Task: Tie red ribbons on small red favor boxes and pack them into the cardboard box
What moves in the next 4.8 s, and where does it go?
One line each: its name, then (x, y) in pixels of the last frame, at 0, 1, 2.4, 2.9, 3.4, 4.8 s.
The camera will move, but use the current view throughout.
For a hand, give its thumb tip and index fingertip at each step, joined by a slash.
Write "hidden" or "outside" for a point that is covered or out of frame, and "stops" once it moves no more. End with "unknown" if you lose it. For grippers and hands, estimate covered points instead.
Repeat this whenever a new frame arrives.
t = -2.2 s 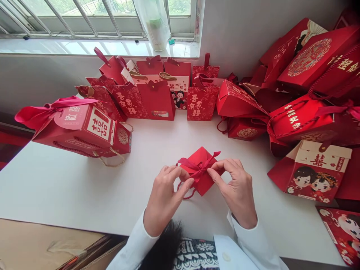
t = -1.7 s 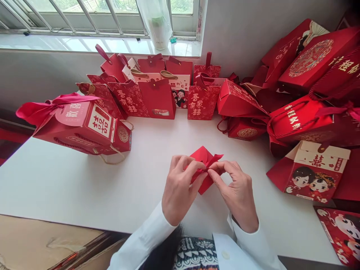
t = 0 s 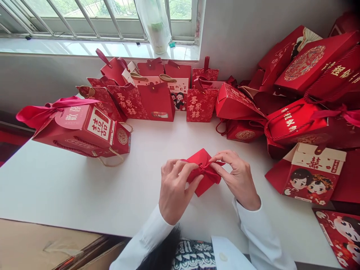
left hand: (198, 173)/(197, 170) (192, 181)/(192, 171) (188, 176)/(190, 176) (199, 176)/(206, 179) (195, 175)/(200, 175) (190, 182)/(189, 167)
right hand: (213, 162)/(209, 164) (215, 165)/(212, 166) (212, 175)/(212, 183) (212, 178)/(210, 186) (213, 179)/(211, 187) (205, 183)/(202, 173)

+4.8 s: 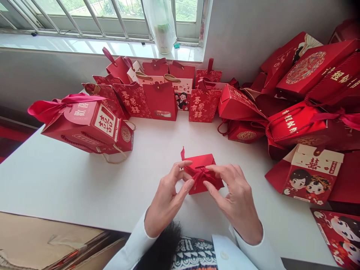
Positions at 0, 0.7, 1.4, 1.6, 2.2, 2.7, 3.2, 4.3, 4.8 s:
small red favor box with red ribbon: (202, 173) (201, 175) (202, 176) (202, 177) (198, 176) (200, 176) (204, 180) (196, 177) (195, 169)
left hand: (194, 178)/(193, 165) (194, 187)/(194, 180) (194, 193)/(194, 198) (194, 194)/(195, 199) (195, 195)/(196, 200) (196, 197)/(198, 201) (207, 229)/(210, 215) (201, 218)/(224, 211) (185, 164)/(188, 166)
right hand: (209, 180)/(205, 170) (207, 163)/(203, 164) (187, 156)/(189, 160) (186, 151)/(187, 154) (191, 168)/(194, 175) (195, 154)/(186, 145) (228, 178)/(231, 166) (208, 187)/(206, 162) (212, 170)/(208, 161)

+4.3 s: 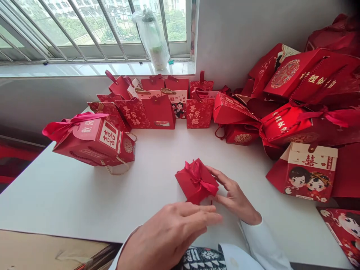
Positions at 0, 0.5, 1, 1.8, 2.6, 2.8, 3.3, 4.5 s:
small red favor box with red ribbon: (196, 181) (195, 173) (191, 177) (189, 177) (192, 176) (190, 175) (188, 174) (184, 175)
left hand: (201, 221)/(223, 212) (184, 170)/(188, 171) (182, 177)/(182, 181) (185, 160)/(192, 160) (174, 168)/(180, 164) (172, 174)/(178, 170) (171, 165)/(176, 164) (173, 167)/(177, 167)
right hand: (208, 191)/(205, 166) (210, 174)/(206, 165) (194, 172)/(195, 175) (208, 174)/(200, 170) (210, 166)/(202, 160) (209, 165)/(201, 161) (207, 163)/(199, 160) (184, 172)/(181, 177)

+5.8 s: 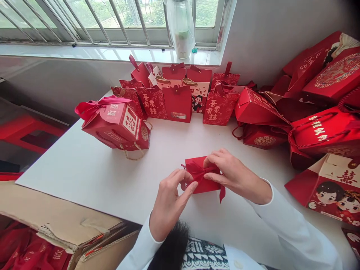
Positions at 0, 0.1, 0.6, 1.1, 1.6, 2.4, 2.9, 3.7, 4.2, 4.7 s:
small red favor box with red ribbon: (202, 175) (203, 175) (202, 178) (202, 178) (201, 179) stops
left hand: (195, 181)/(191, 189) (196, 182)/(191, 189) (196, 180)/(185, 188) (197, 175)/(191, 177) (188, 172)/(187, 171) (200, 170)/(197, 175) (197, 171)/(196, 177) (195, 170)/(196, 177) (189, 174)/(187, 180) (188, 169)/(191, 170)
right hand: (206, 172)/(209, 173) (208, 172)/(208, 173) (207, 173)/(208, 180) (208, 176)/(201, 180) (209, 180)/(204, 179) (212, 179)/(209, 169) (211, 182)/(208, 171) (217, 185)/(213, 177) (226, 179)/(225, 168) (216, 169)/(218, 177)

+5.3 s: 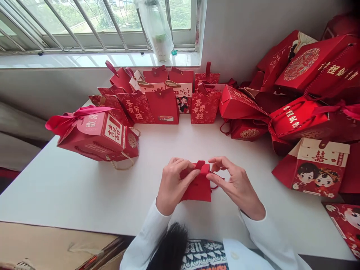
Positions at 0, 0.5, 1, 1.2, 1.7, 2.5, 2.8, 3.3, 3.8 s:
left hand: (197, 169)/(195, 175) (195, 169)/(197, 173) (182, 171)/(185, 172) (193, 194)/(191, 188) (189, 199)/(192, 197) (191, 200)/(196, 203) (189, 201)/(197, 204) (192, 202)/(198, 204) (189, 212)/(195, 207)
right hand: (207, 171)/(207, 164) (215, 198)/(210, 208) (216, 224)/(210, 221) (212, 184)/(210, 184) (181, 173)/(184, 174) (181, 163)/(186, 166) (184, 162)/(188, 166) (184, 163)/(188, 167) (190, 155)/(189, 154)

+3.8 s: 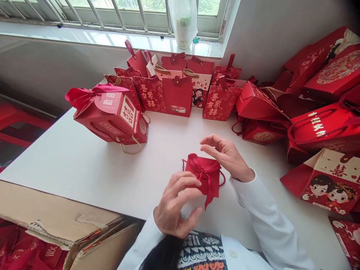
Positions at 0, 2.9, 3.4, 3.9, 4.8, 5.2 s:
red printed favor box with pink bow: (106, 115) (106, 115) (106, 115) (154, 134) (230, 165) (233, 165)
left hand: (197, 203)/(205, 199) outside (70, 143)/(67, 68) unknown

